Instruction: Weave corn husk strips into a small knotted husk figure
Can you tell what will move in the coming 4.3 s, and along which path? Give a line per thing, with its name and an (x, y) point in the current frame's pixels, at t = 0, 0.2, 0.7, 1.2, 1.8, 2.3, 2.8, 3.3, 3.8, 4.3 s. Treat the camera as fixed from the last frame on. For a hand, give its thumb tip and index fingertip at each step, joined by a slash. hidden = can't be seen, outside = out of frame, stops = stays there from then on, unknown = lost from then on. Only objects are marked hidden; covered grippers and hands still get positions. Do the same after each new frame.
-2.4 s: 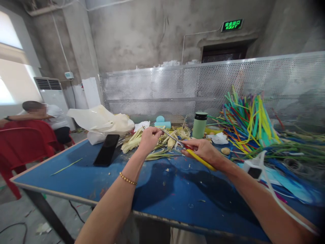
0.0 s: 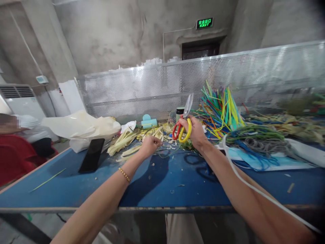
red and yellow handled scissors: (184, 123) (196, 115) (205, 108) (200, 117) (175, 135) (173, 137) (175, 136) (171, 142) stops
small knotted corn husk figure: (160, 142) (167, 134) (164, 134) (164, 133) (164, 140) (164, 142) (151, 134) (148, 130) (150, 133) (150, 133)
left hand: (162, 144)/(162, 146) (169, 137)/(169, 138) (162, 135)/(164, 138) (164, 134)/(166, 134) (168, 145)/(166, 142) (167, 142)/(165, 146) (152, 132)/(151, 132) (148, 130)/(148, 131) (150, 135)/(151, 134) (151, 134)/(151, 134)
right hand: (180, 119)/(180, 117) (191, 113)/(193, 107) (199, 110)/(201, 104) (196, 112)/(188, 111) (166, 135)/(168, 130) (166, 137)/(164, 131) (166, 137)/(167, 132) (161, 142)/(163, 142) (160, 145)/(162, 145) (160, 143)/(161, 144)

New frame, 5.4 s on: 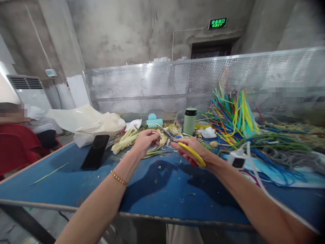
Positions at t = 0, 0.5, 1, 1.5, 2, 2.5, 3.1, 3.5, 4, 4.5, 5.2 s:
red and yellow handled scissors: (183, 146) (183, 149) (189, 142) (183, 141) (186, 140) (184, 145) (183, 146) (184, 143) (191, 138) (188, 140) (186, 148)
small knotted corn husk figure: (158, 135) (164, 142) (163, 139) (170, 139) (162, 136) (155, 129) (156, 129) (157, 130) (163, 132) (172, 141) (163, 136)
left hand: (163, 135)/(160, 135) (166, 141)/(163, 140) (165, 139)/(162, 136) (172, 142)/(169, 142) (165, 136)/(162, 138) (160, 130)/(157, 129) (161, 131)/(159, 130) (161, 131)/(159, 130) (167, 136)/(166, 131) (172, 144)/(171, 144) (164, 140)/(164, 139)
right hand: (171, 146)/(177, 151) (169, 148)/(180, 155) (176, 141)/(181, 140) (173, 143)/(174, 132) (175, 140)/(177, 133) (170, 142)/(176, 149) (169, 144)/(176, 149) (172, 139)/(175, 142) (178, 135)/(179, 130) (175, 139)/(175, 132) (173, 148)/(174, 150)

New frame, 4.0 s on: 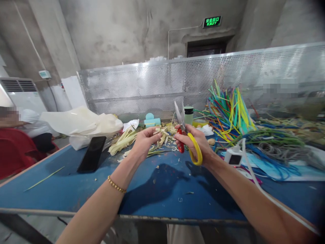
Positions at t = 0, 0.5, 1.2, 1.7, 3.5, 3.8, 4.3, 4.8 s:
red and yellow handled scissors: (186, 136) (184, 139) (181, 147) (181, 147) (189, 163) (190, 166) stops
small knotted corn husk figure: (159, 131) (168, 141) (160, 136) (159, 136) (160, 135) (167, 138) (172, 143) (171, 142)
left hand: (163, 135)/(163, 130) (169, 143)/(167, 144) (161, 140)/(161, 139) (161, 140)/(160, 138) (162, 139)/(158, 135) (169, 144)/(165, 139) (177, 150)/(174, 153) (176, 146)/(171, 152)
right hand: (175, 134)/(176, 129) (171, 138)/(172, 131) (170, 147)/(171, 150) (169, 147)/(171, 150) (189, 163)/(183, 157) (176, 141)/(174, 140) (174, 137)/(179, 144) (174, 135)/(176, 142)

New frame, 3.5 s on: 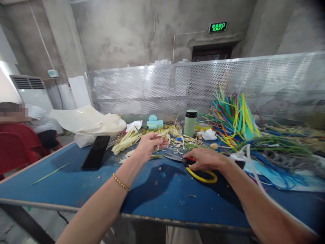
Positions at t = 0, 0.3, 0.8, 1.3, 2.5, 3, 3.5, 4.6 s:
small knotted corn husk figure: (164, 137) (171, 141) (175, 145) (175, 144) (170, 143) (169, 144) (171, 143) (171, 148)
left hand: (166, 141)/(162, 137) (173, 146)/(169, 142) (181, 153)/(177, 155) (179, 149)/(175, 154) (173, 143)/(172, 143) (172, 142)/(171, 144) (174, 145)/(169, 147) (176, 147)/(169, 149)
right hand: (191, 167)/(186, 160) (180, 143)/(178, 143) (178, 140)/(182, 147) (178, 137)/(179, 145) (170, 146)/(172, 152) (170, 148)/(173, 153) (170, 145)/(174, 150) (170, 151)/(172, 153)

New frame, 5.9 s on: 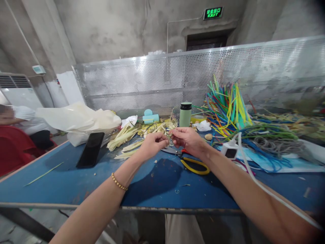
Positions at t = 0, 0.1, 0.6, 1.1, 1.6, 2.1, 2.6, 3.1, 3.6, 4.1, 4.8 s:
small knotted corn husk figure: (171, 137) (171, 137) (165, 136) (166, 136) (165, 136) (164, 140) (163, 141) (165, 138) stops
left hand: (169, 143)/(167, 145) (172, 143)/(169, 144) (166, 136)/(163, 140) (167, 141)/(165, 138) (166, 140)/(163, 140) (165, 144)/(163, 144) (166, 145)/(162, 146) (164, 141)/(163, 141) (161, 142)/(161, 144) (163, 142)/(162, 144) (163, 140)/(162, 141)
right hand: (170, 131)/(172, 136) (172, 131)/(172, 136) (165, 138)/(167, 141) (167, 140)/(168, 141) (166, 140)/(167, 142) (166, 143)/(168, 145) (167, 143)/(167, 145) (168, 142)/(169, 144) (167, 142)/(168, 144) (167, 141)/(168, 142) (168, 138)/(169, 140)

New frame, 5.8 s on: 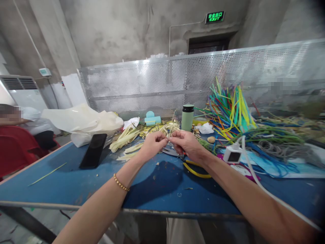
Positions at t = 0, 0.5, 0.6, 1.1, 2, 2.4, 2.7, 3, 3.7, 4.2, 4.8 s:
left hand: (168, 141)/(166, 144) (167, 141)/(166, 142) (166, 143)/(165, 143) (165, 146)/(165, 149) (164, 148)/(165, 150) (164, 145)/(164, 146) (162, 143)/(162, 144) (162, 143)/(162, 142) (164, 145)/(166, 144) (170, 138)/(166, 145) (167, 136)/(165, 139)
right hand: (168, 139)/(172, 140) (168, 141)/(172, 142) (168, 141)/(171, 143) (168, 144)/(171, 146) (168, 148)/(170, 149) (168, 144)/(170, 144) (167, 142)/(170, 141) (167, 141)/(168, 141) (169, 132)/(171, 138) (169, 134)/(168, 139) (168, 135)/(170, 142)

